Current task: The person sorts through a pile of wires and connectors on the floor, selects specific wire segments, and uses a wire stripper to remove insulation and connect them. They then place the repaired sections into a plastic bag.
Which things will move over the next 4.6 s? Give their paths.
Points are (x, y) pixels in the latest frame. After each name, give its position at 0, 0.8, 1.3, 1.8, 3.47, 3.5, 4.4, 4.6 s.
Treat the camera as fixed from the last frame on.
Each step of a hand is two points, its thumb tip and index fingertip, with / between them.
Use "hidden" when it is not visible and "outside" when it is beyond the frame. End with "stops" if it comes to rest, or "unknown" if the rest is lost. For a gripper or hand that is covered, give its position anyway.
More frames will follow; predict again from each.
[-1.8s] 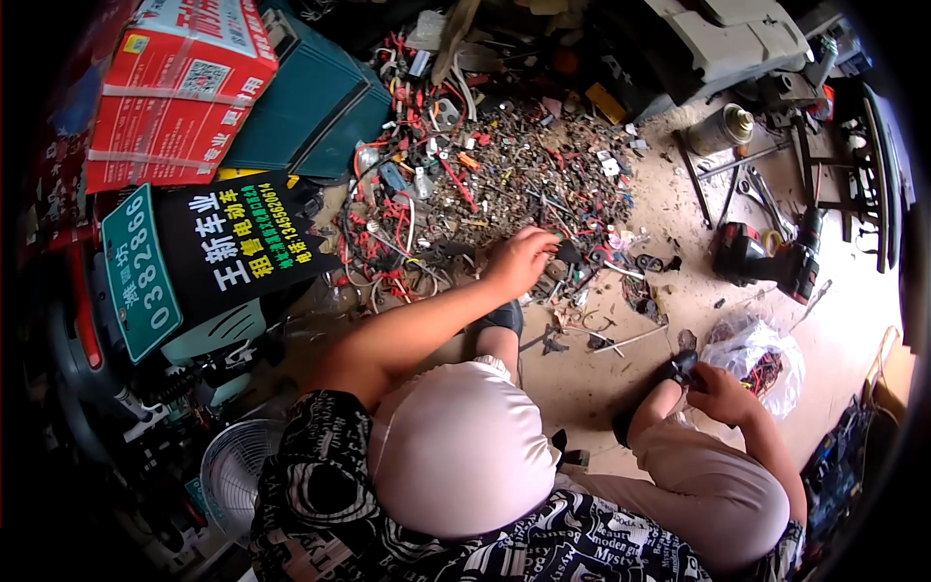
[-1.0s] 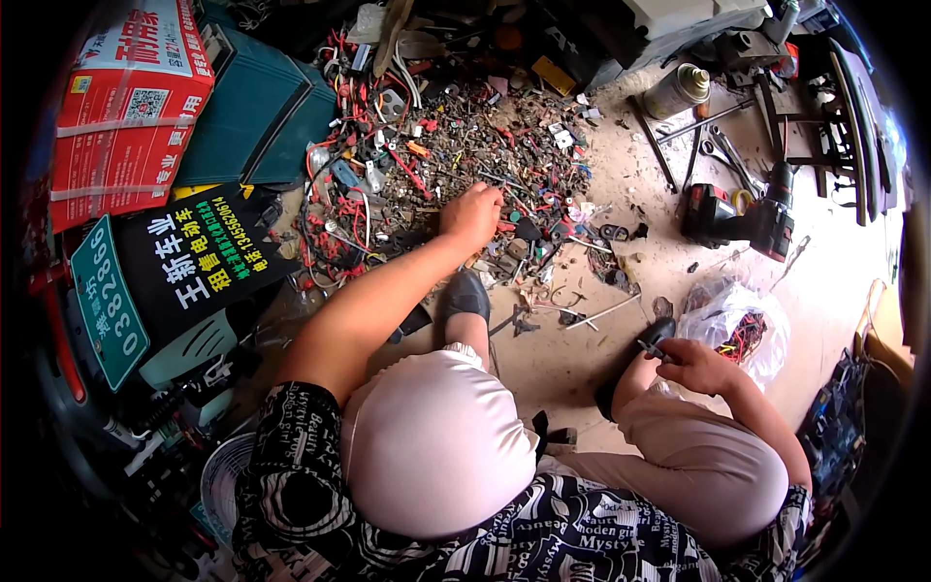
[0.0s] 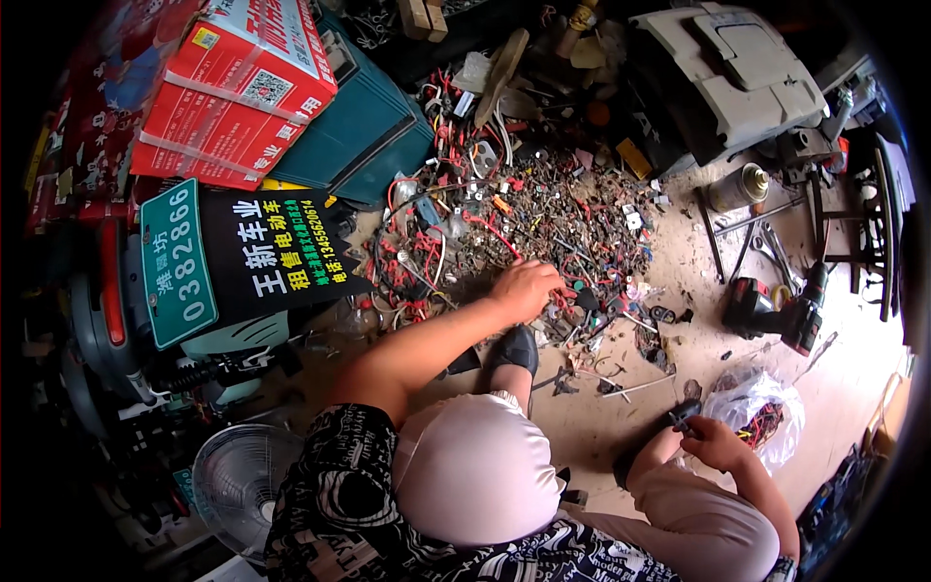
tangled bundle of red and white wires: (471, 140) (471, 140) (471, 140) (471, 140) (522, 126) (523, 122) (401, 213) (393, 207)
left hand: (548, 287)/(558, 286) (478, 205)/(474, 197) (510, 320)/(508, 310) (459, 197)/(440, 178) (537, 167)/(506, 137) (532, 165)/(503, 138) (430, 228)/(383, 202) (505, 189)/(467, 137)

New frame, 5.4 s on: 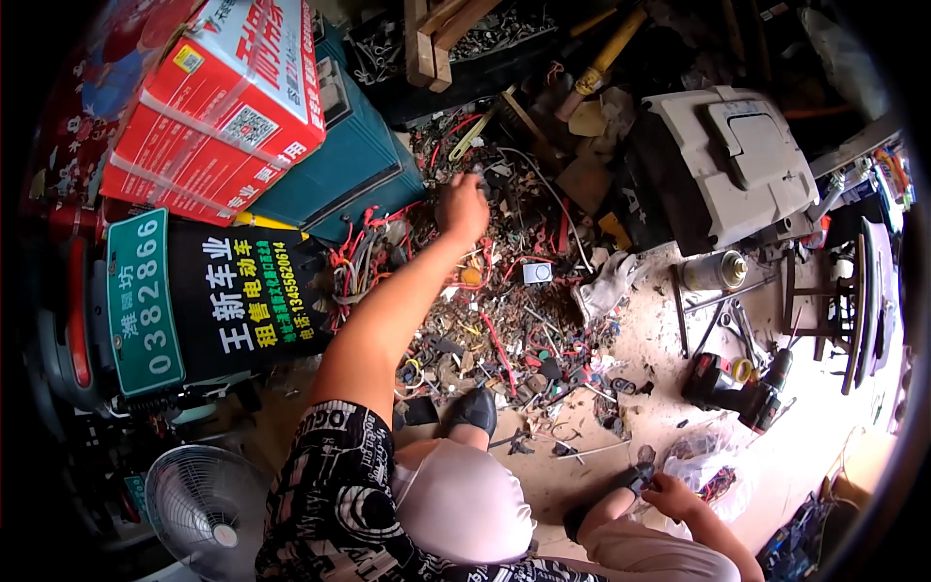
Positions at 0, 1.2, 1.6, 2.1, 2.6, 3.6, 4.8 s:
left hand: (481, 193)/(481, 181) (445, 199)/(454, 202) (467, 168)/(460, 158) (519, 234)/(524, 224) (456, 186)/(461, 177) (448, 272)/(444, 245) (461, 179)/(448, 159)

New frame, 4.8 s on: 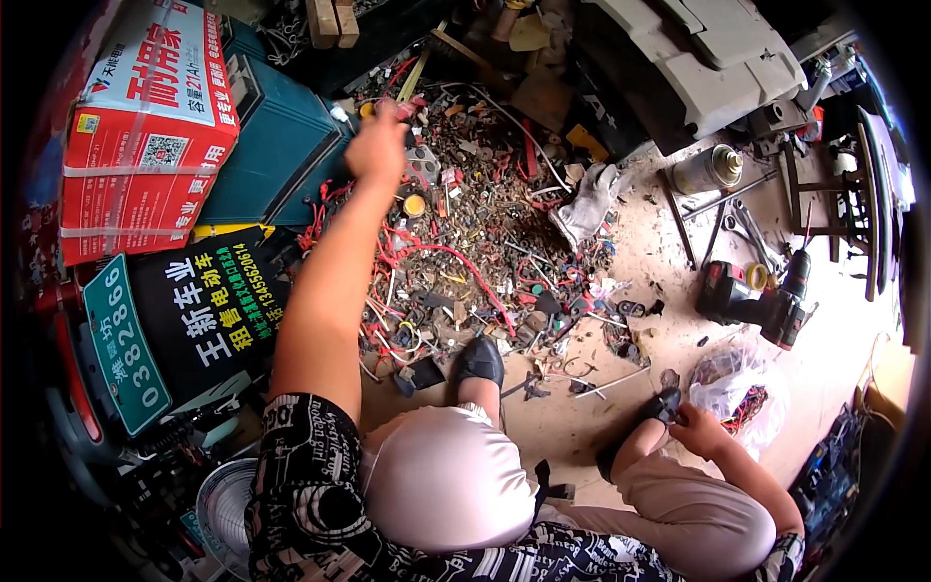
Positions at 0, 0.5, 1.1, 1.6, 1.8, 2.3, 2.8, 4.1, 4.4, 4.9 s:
wire stripper pliers: (672, 416) (672, 416) (669, 415) (673, 416) (670, 418) (668, 416) (669, 419) (668, 428) (655, 427) (614, 441)
short thin red wire segment: hidden hidden hidden hidden hidden hidden hidden (522, 302) (577, 359) (585, 448)
left hand: (410, 126)/(392, 111) (485, 160)/(485, 149) (451, 142)/(445, 135) (517, 282)/(525, 266) (491, 284)/(498, 276) (532, 339)/(557, 322) (456, 269)/(462, 252) (526, 296)/(520, 295) (587, 336)/(591, 340) (630, 392)/(633, 402)
right hand: (672, 429)/(679, 421) (673, 428)/(681, 422) (672, 432)/(680, 426) (672, 430)/(680, 424) (672, 431)/(679, 426) (672, 432)/(679, 426) (673, 435)/(680, 429) (668, 444)/(675, 440) (651, 442)/(654, 435) (607, 462)/(612, 441)

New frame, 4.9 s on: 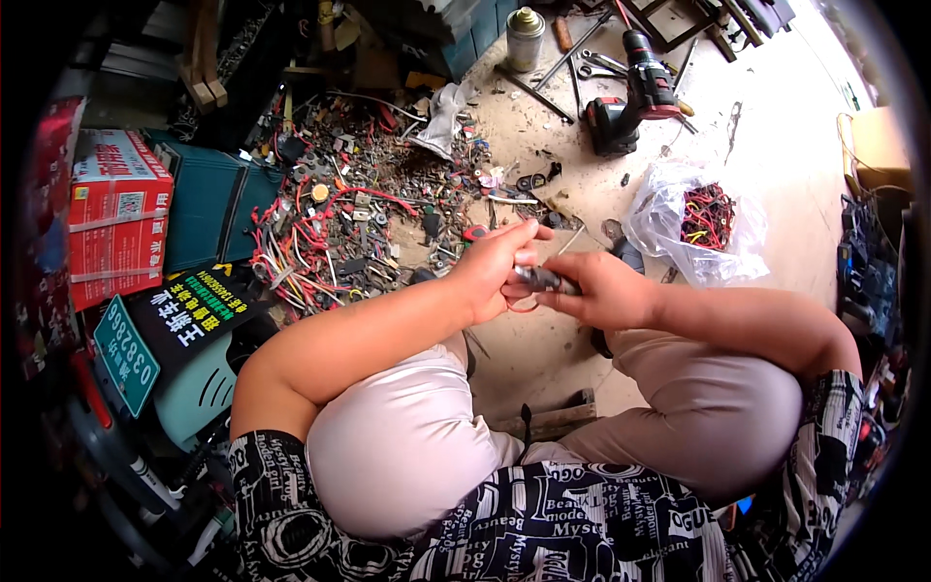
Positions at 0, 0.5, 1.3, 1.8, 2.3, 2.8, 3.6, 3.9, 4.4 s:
wire stripper pliers: (544, 281) (649, 210) (730, 218) (723, 224) (653, 298) (638, 305) (631, 317) stops
short thin red wire segment: (519, 301) (613, 211) hidden hidden hidden hidden hidden hidden hidden
left hand: (530, 227)/(544, 238) (466, 243)/(470, 245) (477, 318)/(483, 308) (448, 294)/(451, 280) (378, 326)/(376, 321) (385, 260)/(388, 249) (379, 269)/(378, 265) (375, 264)/(372, 262) (353, 255)/(342, 245)
right hand: (547, 303)/(546, 284) (637, 226)/(636, 232) (723, 229)/(720, 219) (715, 228)/(720, 230) (651, 309)/(661, 302) (645, 314)/(649, 303) (641, 325)/(642, 310) stops

